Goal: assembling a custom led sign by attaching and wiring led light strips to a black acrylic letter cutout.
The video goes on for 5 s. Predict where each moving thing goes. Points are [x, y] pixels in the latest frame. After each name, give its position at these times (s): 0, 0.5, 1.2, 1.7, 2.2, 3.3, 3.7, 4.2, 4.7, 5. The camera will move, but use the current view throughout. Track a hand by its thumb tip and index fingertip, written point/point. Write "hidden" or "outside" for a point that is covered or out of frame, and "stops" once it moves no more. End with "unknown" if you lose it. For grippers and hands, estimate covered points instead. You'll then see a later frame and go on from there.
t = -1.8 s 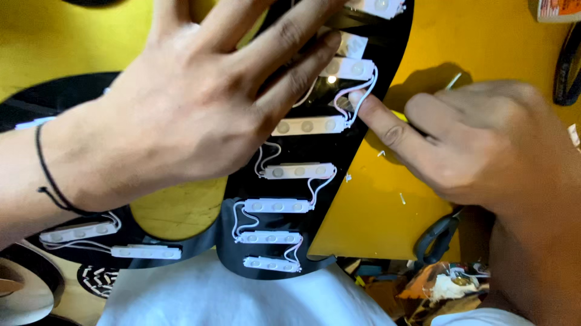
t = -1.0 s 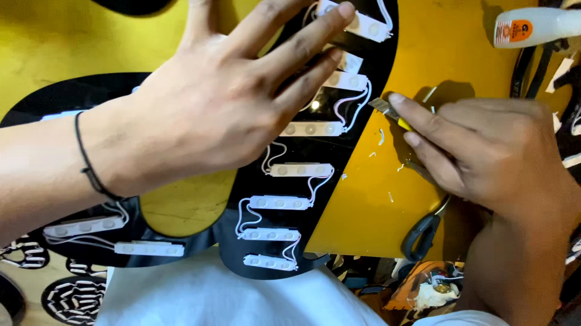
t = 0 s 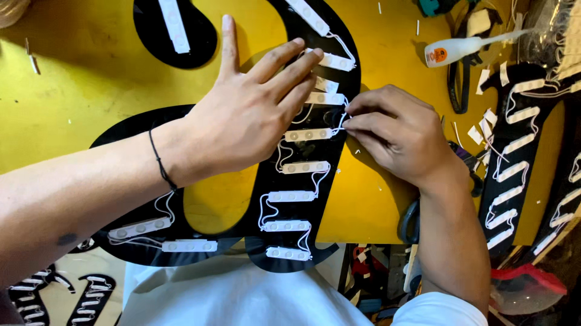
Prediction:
left hand: [293, 112]/[312, 75] [302, 107]/[292, 100] [314, 121]/[313, 117] [303, 129]/[300, 119] [287, 125]/[304, 113] [300, 125]/[288, 114] [303, 118]/[290, 113] [304, 122]/[298, 117] [311, 121]/[314, 118] [309, 122]/[333, 96]
right hand: [344, 127]/[346, 123] [347, 119]/[352, 118] [348, 122]/[346, 114] [355, 118]/[361, 120] [351, 116]/[356, 117] [356, 114]/[357, 115] [363, 115]/[356, 108] [355, 114]/[352, 111] [362, 114]/[363, 115] [354, 114]/[354, 116]

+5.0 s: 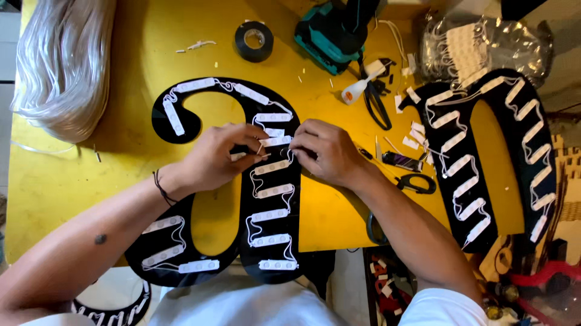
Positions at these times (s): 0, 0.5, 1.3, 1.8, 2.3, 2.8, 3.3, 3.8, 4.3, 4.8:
left hand: [260, 159]/[268, 140] [264, 154]/[269, 144] [267, 152]/[275, 153] [267, 153]/[276, 155] [269, 152]/[279, 143] [267, 148]/[277, 144] [258, 142]/[264, 136] [263, 150]/[270, 142] [263, 158]/[272, 147] [267, 156]/[270, 149]
right hand: [292, 149]/[293, 150] [291, 144]/[289, 149] [289, 145]/[287, 148] [288, 146]/[285, 148] [283, 146]/[286, 148] [293, 147]/[292, 148] [304, 140]/[302, 140] [301, 143]/[296, 143] [292, 145]/[289, 146] [288, 149]/[285, 150]

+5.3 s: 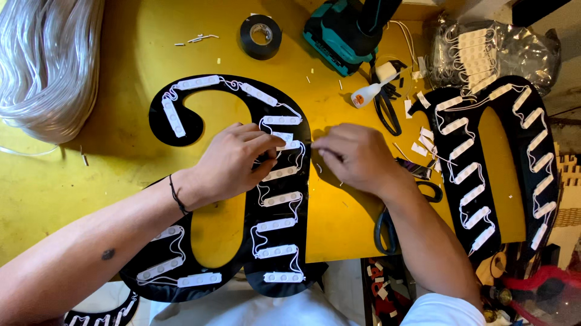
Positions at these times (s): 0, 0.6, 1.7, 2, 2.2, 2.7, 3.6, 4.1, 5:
left hand: [273, 161]/[279, 152] [262, 141]/[280, 132] [235, 122]/[252, 110] [249, 136]/[264, 127] [275, 154]/[282, 152] [262, 142]/[270, 137] [272, 163]/[281, 157] [281, 162]/[286, 152] [281, 157]/[284, 158]
right hand: [321, 149]/[315, 148] [392, 123]/[391, 117] [388, 141]/[383, 156] [384, 130]/[378, 144] [403, 130]/[400, 126] [416, 136]/[402, 118] [401, 132]/[389, 116] outside/[580, 121] [420, 178]/[419, 170]

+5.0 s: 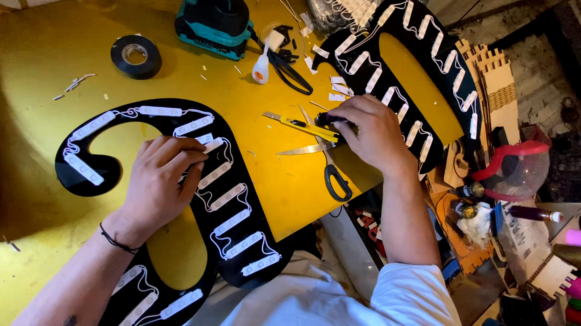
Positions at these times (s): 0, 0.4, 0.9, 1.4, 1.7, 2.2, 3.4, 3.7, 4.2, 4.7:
dark purple lighter: [332, 120] [325, 107] [241, 145] [228, 152] [229, 152] [232, 151] [234, 154] [235, 156] [235, 151] [248, 133]
left hand: [201, 160]/[204, 160] [194, 159]/[196, 156] [183, 155]/[181, 148] [180, 153]/[180, 147] [179, 153]/[180, 147] [178, 153]/[179, 147] [206, 164]/[203, 168] [221, 165]/[217, 161] [222, 160]/[220, 161] [224, 159]/[221, 160]
right hand: [338, 123]/[333, 116] [326, 112]/[320, 94] [242, 147]/[224, 144] [237, 149]/[228, 147] [237, 149]/[227, 147] [236, 150]/[228, 146] [221, 152]/[225, 151] [229, 150]/[229, 150] [221, 156]/[232, 150] [237, 136]/[230, 133]

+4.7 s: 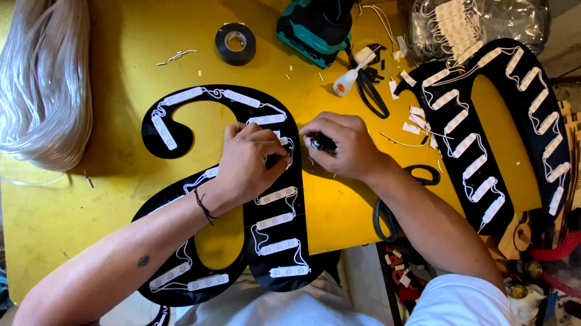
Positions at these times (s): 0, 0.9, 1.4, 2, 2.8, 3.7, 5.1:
dark purple lighter: [322, 143] [305, 149] [313, 139] [313, 158] [313, 138] [312, 153] [326, 135]
left hand: [285, 160]/[283, 160] [285, 151]/[280, 152] [264, 145]/[256, 151] [286, 158]/[279, 160] [292, 161]/[288, 158] [287, 173]/[290, 164] [289, 171]/[290, 165]
right hand: [307, 142]/[301, 137] [293, 151]/[292, 145] [298, 144]/[295, 140] [301, 154]/[296, 153] [305, 148]/[295, 131] [312, 145]/[305, 147] [329, 122]/[322, 112]

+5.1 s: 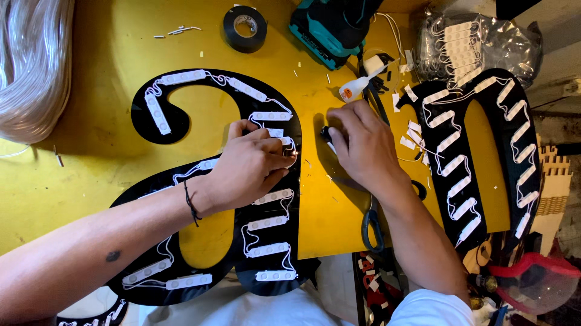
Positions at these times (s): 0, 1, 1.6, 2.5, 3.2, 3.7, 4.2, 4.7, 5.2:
dark purple lighter: [330, 139] [331, 142] hidden hidden hidden hidden hidden [338, 163] [324, 149]
thin white LED connecting wire: [293, 152] [294, 147] [294, 149] [292, 145] [293, 144] [292, 146] [290, 146] [290, 141] [291, 140]
left hand: [288, 172]/[290, 166] [261, 119]/[255, 128] [274, 147]/[269, 146] [292, 160]/[284, 157] [293, 160]/[286, 157] [290, 160]/[285, 157] [289, 154]/[283, 153] [290, 155]/[283, 151] [286, 156]/[283, 150]
right hand: [335, 127]/[331, 115] [327, 126]/[325, 124] [302, 147]/[303, 149] [295, 145]/[296, 152] [297, 149]/[299, 151] [292, 149]/[295, 148] [292, 142]/[300, 146] [334, 135]/[331, 130] [318, 154]/[311, 136]

